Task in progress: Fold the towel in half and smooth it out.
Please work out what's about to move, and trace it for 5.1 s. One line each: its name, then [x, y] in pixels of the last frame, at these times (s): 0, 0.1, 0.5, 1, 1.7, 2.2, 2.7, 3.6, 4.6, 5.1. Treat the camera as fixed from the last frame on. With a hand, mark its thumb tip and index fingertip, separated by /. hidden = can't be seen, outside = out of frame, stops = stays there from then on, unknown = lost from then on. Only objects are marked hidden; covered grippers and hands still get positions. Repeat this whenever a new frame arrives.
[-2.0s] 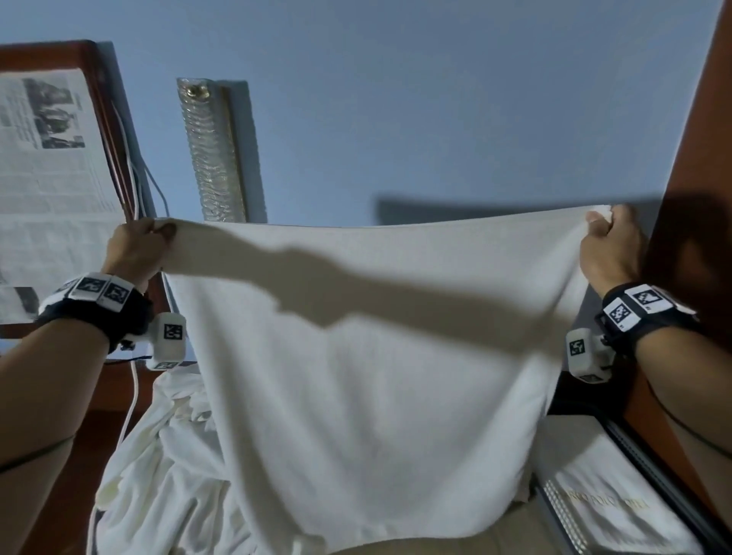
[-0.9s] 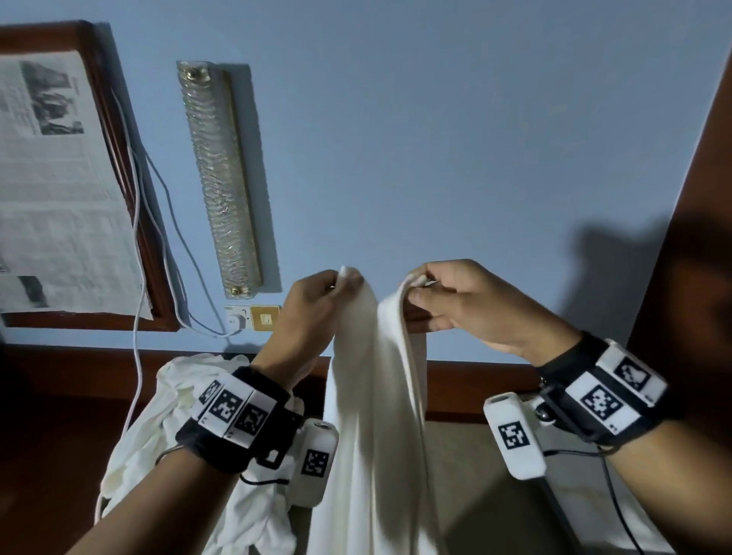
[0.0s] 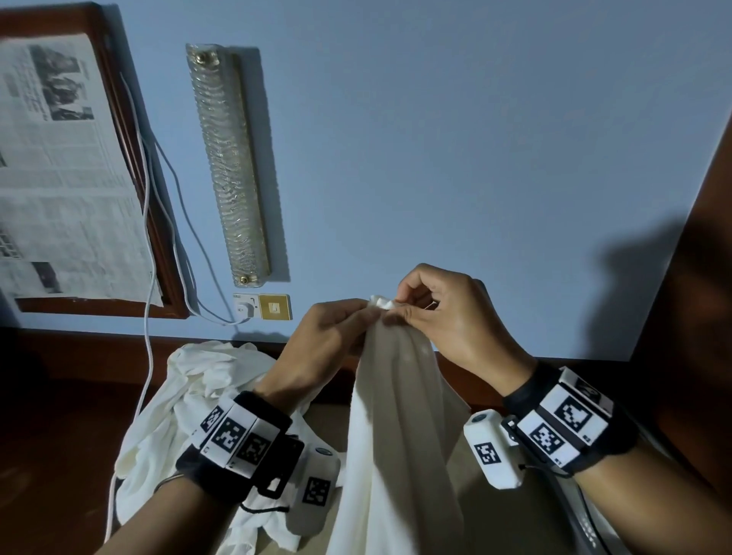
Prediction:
white towel with gold lettering: [400, 435] [400, 435] [391, 440] [385, 425] [382, 413] [390, 445] [388, 528] outside [418, 500] [418, 508]
left hand: [375, 309]/[383, 335] [378, 310]/[388, 332] [382, 319]/[395, 334] [374, 303]/[373, 302] [276, 267]/[278, 262] [281, 300]/[276, 300] [215, 336]/[212, 325] [313, 455]/[305, 454] [361, 416]/[358, 414] [366, 487]/[353, 487]
right hand: [386, 310]/[402, 305] [385, 315]/[401, 310] [387, 325]/[408, 313] [381, 331]/[390, 325] [478, 293]/[499, 298] [481, 329]/[519, 324] [537, 374]/[581, 360] [497, 449]/[509, 467] [459, 416]/[458, 417] [464, 496]/[487, 493]

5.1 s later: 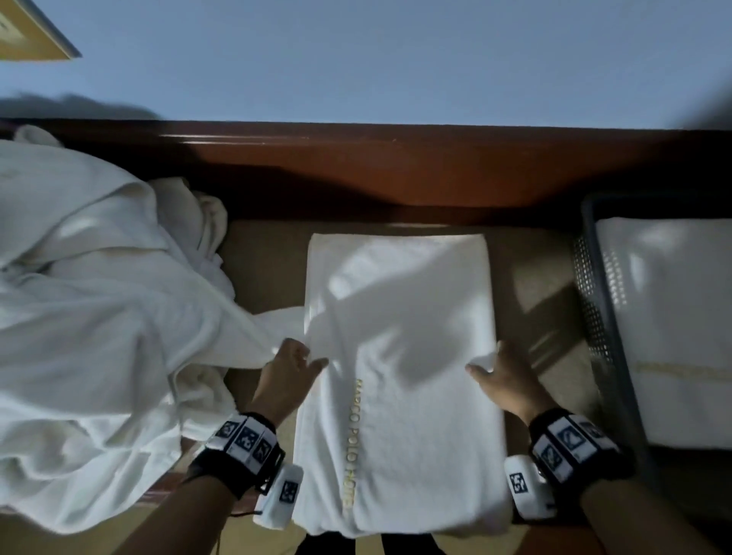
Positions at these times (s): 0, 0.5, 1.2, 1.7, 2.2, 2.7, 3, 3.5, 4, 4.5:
white towel with gold lettering: [400, 383] [403, 387] [403, 398] [402, 416] [402, 432] [402, 432] [404, 435] [405, 437] [404, 416] [400, 405]
left hand: [326, 363]/[307, 360] [322, 405]/[300, 400] [309, 510]/[297, 515] [306, 511]/[296, 519] [316, 523]/[307, 523] [312, 528]/[300, 515] [318, 515]/[302, 517] [375, 542]/[376, 496] [368, 482]/[366, 434] [309, 415]/[297, 400]
right hand: [467, 365]/[498, 349] [476, 399]/[500, 395] [493, 500]/[512, 496] [495, 526]/[503, 530] [488, 532]/[503, 535] [498, 530]/[512, 532] [492, 524]/[499, 527] outside/[410, 518] [406, 489]/[408, 442] [484, 427]/[500, 403]

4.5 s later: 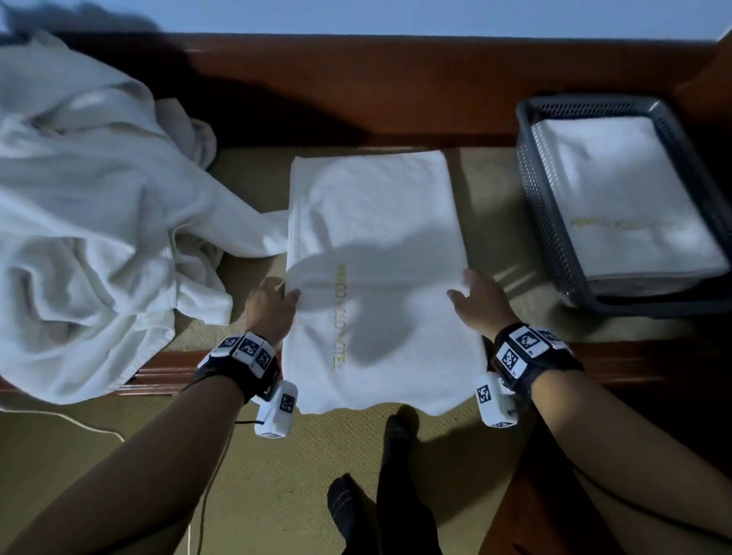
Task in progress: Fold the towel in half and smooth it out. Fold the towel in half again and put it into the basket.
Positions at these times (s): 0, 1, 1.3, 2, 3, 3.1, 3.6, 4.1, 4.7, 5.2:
white towel with gold lettering: [377, 280] [403, 140] outside [385, 275] [389, 287] [389, 286] [389, 283] [389, 274] [386, 271] [388, 278]
left hand: [296, 291]/[284, 286] outside outside [287, 371]/[278, 391] [294, 367]/[293, 382] [296, 364]/[293, 381] [308, 283]/[297, 296] [307, 260]/[293, 279] [356, 315]/[352, 280] [331, 398]/[351, 335]
right hand: [451, 291]/[465, 278] outside outside [485, 375]/[485, 387] [486, 377]/[496, 400] [483, 382]/[495, 406] [468, 286]/[480, 308] [470, 266]/[481, 286] [422, 304]/[430, 271] [437, 398]/[423, 337]

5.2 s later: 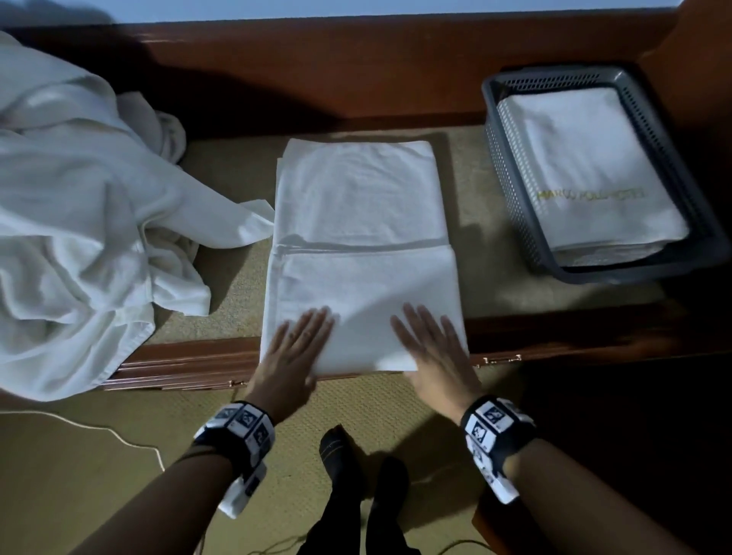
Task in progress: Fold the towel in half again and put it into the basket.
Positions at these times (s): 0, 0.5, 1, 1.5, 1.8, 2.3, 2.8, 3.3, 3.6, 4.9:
white towel with gold lettering: [363, 261] [366, 283] [378, 266] [370, 225] [367, 226] [364, 219] [368, 219] [363, 222] [365, 228] outside
left hand: [313, 381]/[328, 319] [275, 387]/[305, 342] [274, 321]/[279, 316] [283, 170]/[278, 193] [288, 216]/[276, 221] [290, 232]/[280, 244] [354, 280]/[344, 243] [344, 224]/[338, 199] [310, 208]/[298, 183] outside
right hand: [416, 375]/[399, 316] [483, 383]/[444, 342] [496, 312]/[490, 304] [433, 166]/[442, 181] [433, 197]/[446, 212] [438, 230]/[459, 227] [378, 292]/[375, 253] [371, 226]/[368, 191] [423, 184]/[434, 164] outside

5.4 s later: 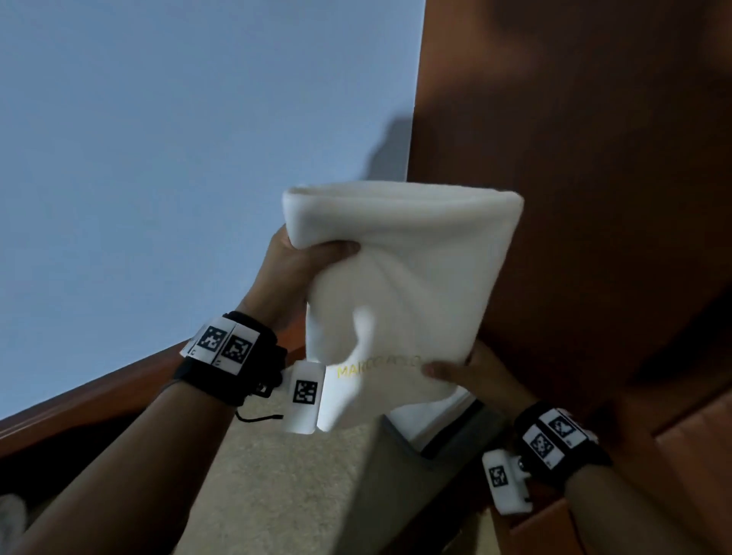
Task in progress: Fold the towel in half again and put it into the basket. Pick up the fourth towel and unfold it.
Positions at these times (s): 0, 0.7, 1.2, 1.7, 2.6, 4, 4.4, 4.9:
white towel with gold lettering: [398, 298] [414, 315] [420, 307] [427, 309] [425, 317] outside stops
left hand: [350, 254]/[344, 235] [356, 329]/[332, 331] [392, 350]/[369, 341] [408, 355]/[401, 350] [392, 370]/[365, 356] [205, 548]/[205, 527] outside outside
right hand: [425, 372]/[430, 335] [437, 340]/[450, 345] [453, 347]/[458, 357] [459, 348]/[459, 358] [450, 347]/[459, 343] [333, 478]/[325, 463] outside outside

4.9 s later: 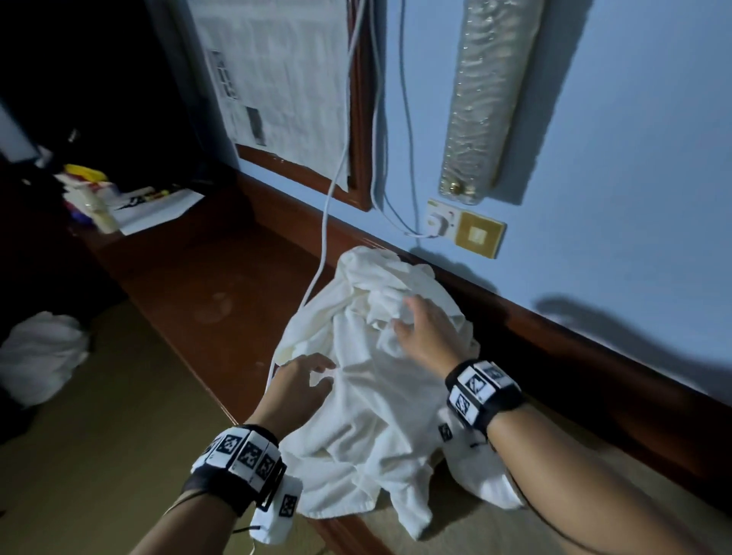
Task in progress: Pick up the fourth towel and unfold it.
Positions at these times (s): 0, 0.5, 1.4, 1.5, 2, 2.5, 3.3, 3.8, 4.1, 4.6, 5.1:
white towel with gold lettering: [366, 355] [374, 345] [550, 454] [610, 482] outside outside outside outside outside outside outside
left hand: [329, 378]/[336, 366] [334, 308]/[307, 272] outside outside [605, 336]/[583, 322] unknown
right hand: [396, 322]/[405, 304] [404, 221]/[404, 225] outside unknown

